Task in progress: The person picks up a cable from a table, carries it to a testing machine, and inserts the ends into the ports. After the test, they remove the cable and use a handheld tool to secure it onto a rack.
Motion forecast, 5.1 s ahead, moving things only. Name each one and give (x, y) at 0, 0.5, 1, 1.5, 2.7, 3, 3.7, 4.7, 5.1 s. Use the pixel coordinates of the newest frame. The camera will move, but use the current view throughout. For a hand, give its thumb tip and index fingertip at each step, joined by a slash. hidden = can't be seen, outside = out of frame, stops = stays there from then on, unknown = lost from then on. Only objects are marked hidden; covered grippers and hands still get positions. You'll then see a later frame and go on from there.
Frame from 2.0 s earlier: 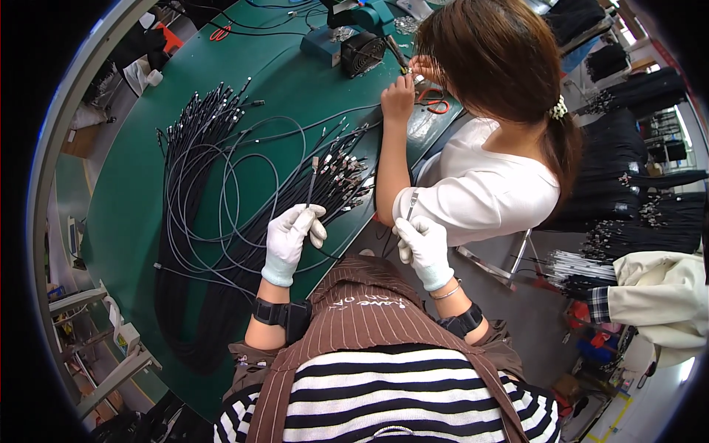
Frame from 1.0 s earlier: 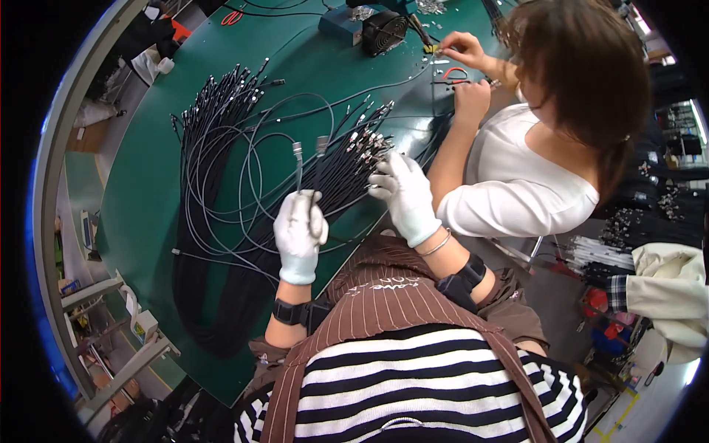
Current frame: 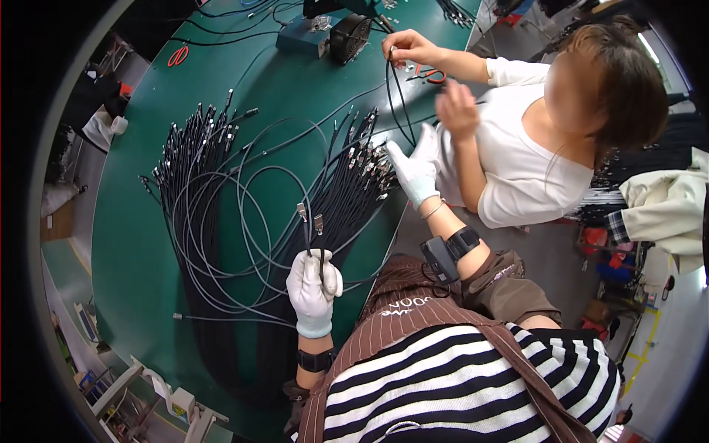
pair of grey USB cables: (314, 246) (348, 307) (403, 391) (576, 362) (657, 219) (656, 176) (639, 92) (606, 25) (597, 11)
left hand: (303, 257)/(328, 254) (328, 355)/(352, 341) (463, 361)/(462, 358) (587, 354)/(582, 356) (660, 205)/(662, 202) (657, 166)/(658, 158) (635, 76)/(635, 74) (598, 8)/(597, 8) outside
right hand: (388, 145)/(425, 124) (408, 156)/(394, 178) (512, 335)/(495, 348) (585, 355)/(578, 352) (664, 213)/(662, 211) (660, 165)/(658, 162) (644, 90)/(641, 88) (617, 28)/(616, 28) (613, 21)/(612, 21)

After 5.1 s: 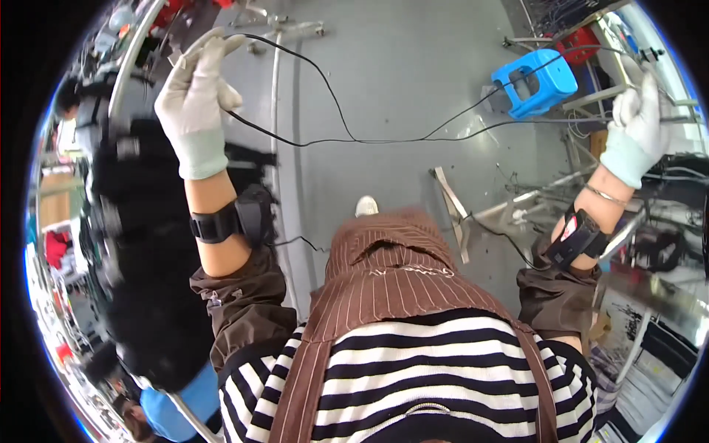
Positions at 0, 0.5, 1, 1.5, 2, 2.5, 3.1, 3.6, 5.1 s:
pair of grey USB cables: (388, 141) outside outside outside outside outside outside stops

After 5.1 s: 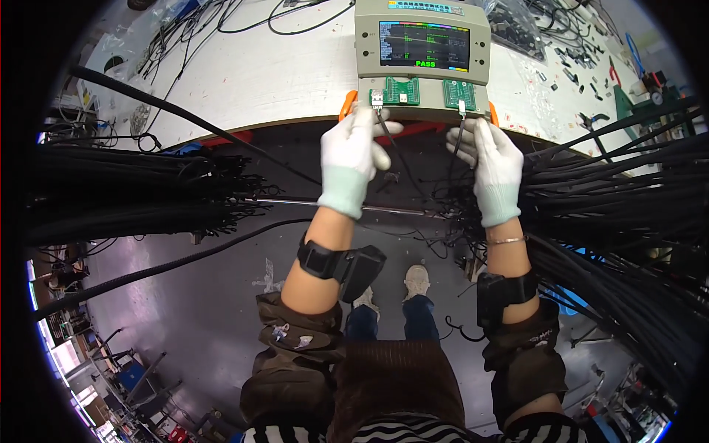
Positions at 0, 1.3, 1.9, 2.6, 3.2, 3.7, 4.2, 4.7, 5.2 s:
pair of grey USB cables: (423, 210) (420, 212) (419, 212) (416, 223) (309, 304) (170, 295) hidden (94, 152) (67, 151)
left hand: (361, 104)/(380, 116) (378, 98)/(404, 119) (379, 97)/(404, 119) (384, 114)/(409, 136) (217, 439)/(207, 422) (172, 403)/(172, 400) unknown
right hand: (483, 115)/(466, 117) (464, 112)/(448, 129) (464, 105)/(444, 118) (439, 163)/(426, 178) (234, 414)/(239, 399) unknown

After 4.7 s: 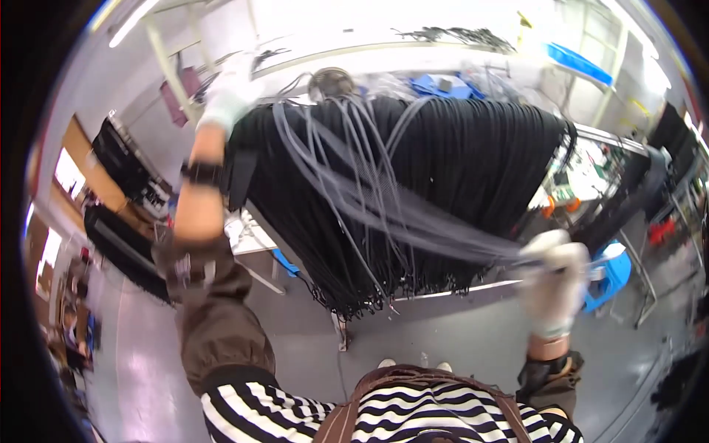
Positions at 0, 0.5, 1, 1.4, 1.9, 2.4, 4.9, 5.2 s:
pair of grey USB cables: (354, 199) (280, 177) (280, 177) hidden hidden hidden hidden hidden
left hand: (262, 73)/(260, 49) (363, 232)/(371, 232) (423, 297)/(397, 306) (610, 323)/(608, 322) (635, 325)/(632, 327) (661, 316)/(659, 316) (698, 253)/(697, 253) (699, 251)/(698, 250)
right hand: (576, 259)/(554, 265) (465, 353)/(465, 327) (591, 397)/(593, 390) outside (604, 435)/(603, 439) (678, 375)/(675, 376) unknown

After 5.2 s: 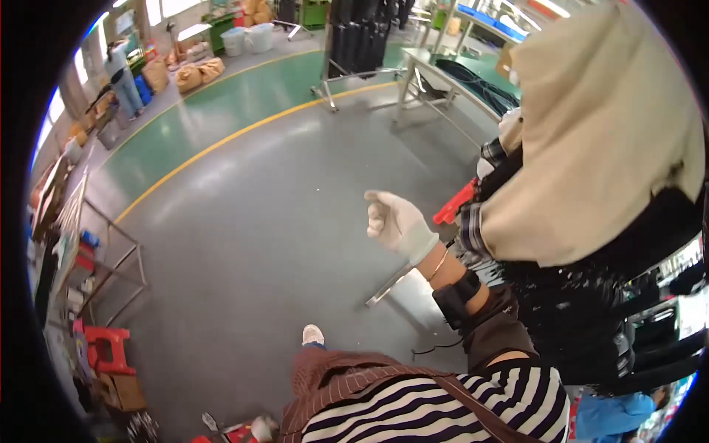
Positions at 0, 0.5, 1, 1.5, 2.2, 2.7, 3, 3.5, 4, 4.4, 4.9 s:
single grey USB cable: hidden hidden hidden (473, 79) (481, 60) (486, 49) (483, 57) (471, 70) (474, 67) (469, 62) (479, 61)
left hand: (275, 417)/(272, 419) (274, 155)/(275, 157) (325, 105)/(323, 109) (438, 76)/(440, 69) (456, 44)/(460, 46) (455, 43)/(455, 45) (439, 47)/(437, 49) (438, 50)/(435, 52) (440, 43)/(437, 45) (430, 35)/(427, 36) (444, 62)/(444, 57)
right hand: (378, 197)/(364, 198) (418, 137)/(413, 135) (451, 85)/(451, 90) (473, 97)/(471, 100) (486, 93)/(485, 96) (473, 69)/(465, 75) (473, 67)/(466, 65) (467, 78)/(462, 83) (479, 95)/(474, 98) (482, 93)/(477, 96) (529, 120)/(528, 124)

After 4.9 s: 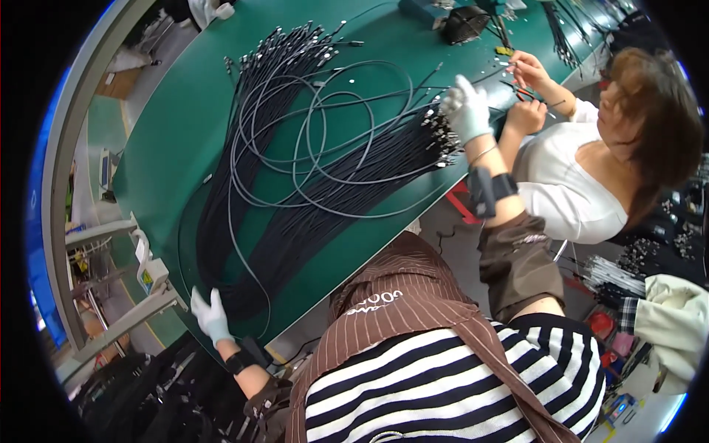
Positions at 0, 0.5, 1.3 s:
single grey USB cable: (246, 266) (246, 266) (234, 233)
left hand: (213, 290)/(192, 287) (228, 252)/(211, 238) (217, 189)/(192, 179)
right hand: (460, 79)/(457, 82) (437, 34)/(424, 25) (640, 343)/(629, 344)

